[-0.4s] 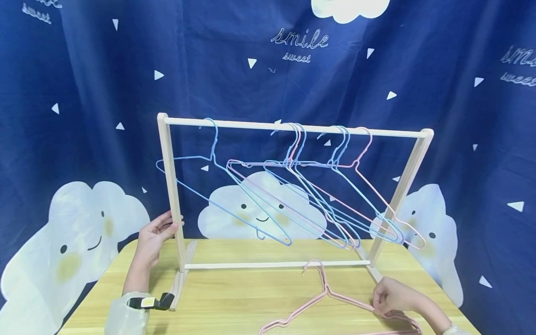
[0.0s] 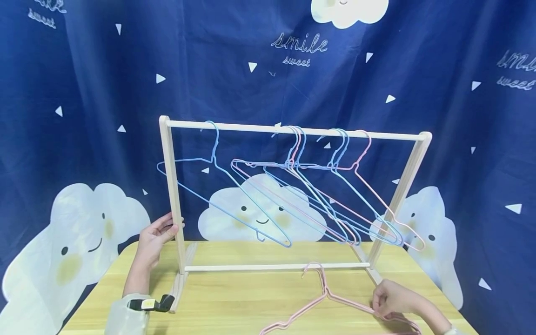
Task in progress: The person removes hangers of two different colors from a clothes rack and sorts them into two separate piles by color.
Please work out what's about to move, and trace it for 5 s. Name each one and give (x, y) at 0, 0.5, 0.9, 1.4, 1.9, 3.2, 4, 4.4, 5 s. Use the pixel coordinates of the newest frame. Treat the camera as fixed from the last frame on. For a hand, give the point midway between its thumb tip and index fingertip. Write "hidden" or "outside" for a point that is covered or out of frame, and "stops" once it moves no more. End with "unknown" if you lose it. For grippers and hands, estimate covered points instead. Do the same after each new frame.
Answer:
pink wire hanger: (296, 187) (296, 187) (296, 187) (296, 187) (296, 187) (299, 186) (306, 179) (320, 172) (354, 189)
right hand: (378, 317) (377, 314) (372, 303) (357, 239) (328, 204) (328, 199) (339, 185) (358, 181) (393, 208)

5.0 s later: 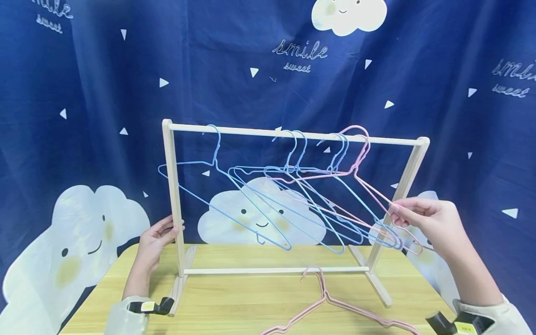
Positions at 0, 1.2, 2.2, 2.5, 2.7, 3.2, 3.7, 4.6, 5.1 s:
pink wire hanger: (353, 193) (354, 233) (337, 268) (332, 283) (328, 290) (325, 294) (328, 301) (331, 308) (331, 313)
right hand: (391, 211) (399, 247) (378, 274) (371, 284) (366, 289) (363, 293) (363, 298) (366, 304) (368, 313)

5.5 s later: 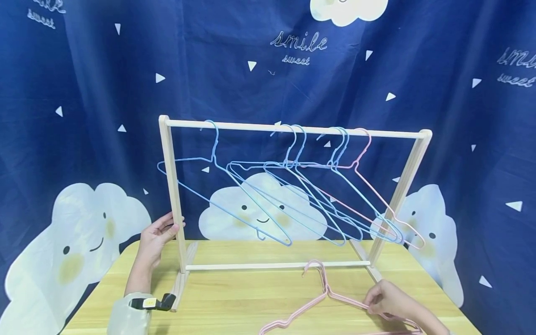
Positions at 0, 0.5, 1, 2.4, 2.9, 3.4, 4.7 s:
right hand: (368, 313) (370, 317) (371, 318) (384, 233) (391, 199) (382, 203) (393, 196)

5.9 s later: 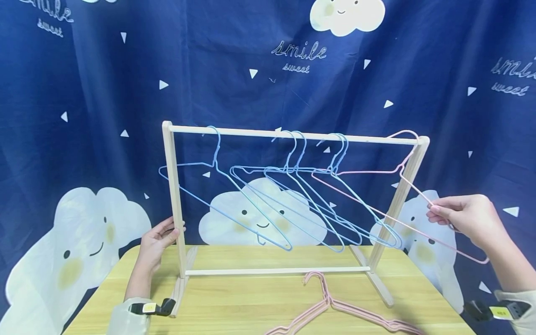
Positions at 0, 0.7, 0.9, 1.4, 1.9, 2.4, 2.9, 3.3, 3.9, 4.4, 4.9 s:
pink wire hanger: (399, 195) (402, 208) (395, 217) (375, 235) (362, 252) (349, 263) (342, 275) (335, 286) (332, 302) (334, 309) (336, 313)
right hand: (430, 209) (437, 222) (431, 229) (410, 249) (394, 266) (382, 273) (373, 279) (369, 288) (370, 306) (371, 313) (369, 310)

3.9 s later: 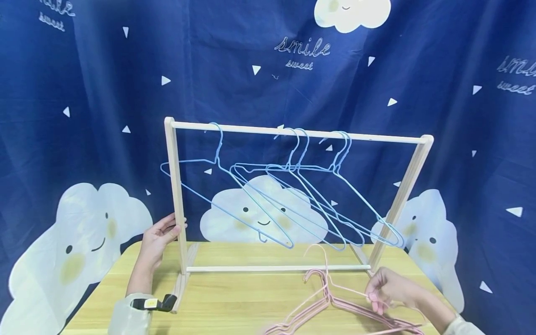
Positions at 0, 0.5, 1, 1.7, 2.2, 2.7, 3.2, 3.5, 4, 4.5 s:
pink wire hanger: (333, 301) (335, 307) (337, 311) stops
right hand: (371, 304) (371, 311) (369, 309) (371, 314) (372, 315) (361, 302) (341, 289) (325, 263) (291, 224) (277, 227)

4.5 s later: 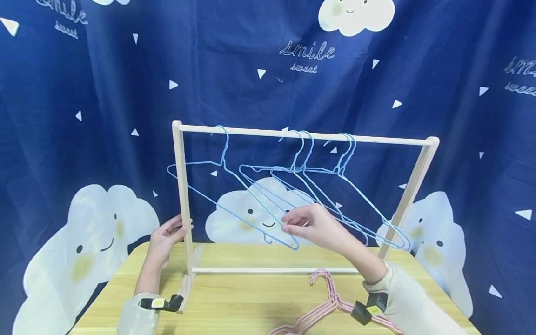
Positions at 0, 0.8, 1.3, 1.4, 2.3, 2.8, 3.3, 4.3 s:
blue wire hanger: (229, 189) (232, 187) (232, 188) (232, 188) (248, 182) (275, 191) (288, 192) (276, 216)
right hand: (282, 228) (282, 224) (287, 215) (289, 214) (310, 205) (343, 214) (361, 214) (367, 229)

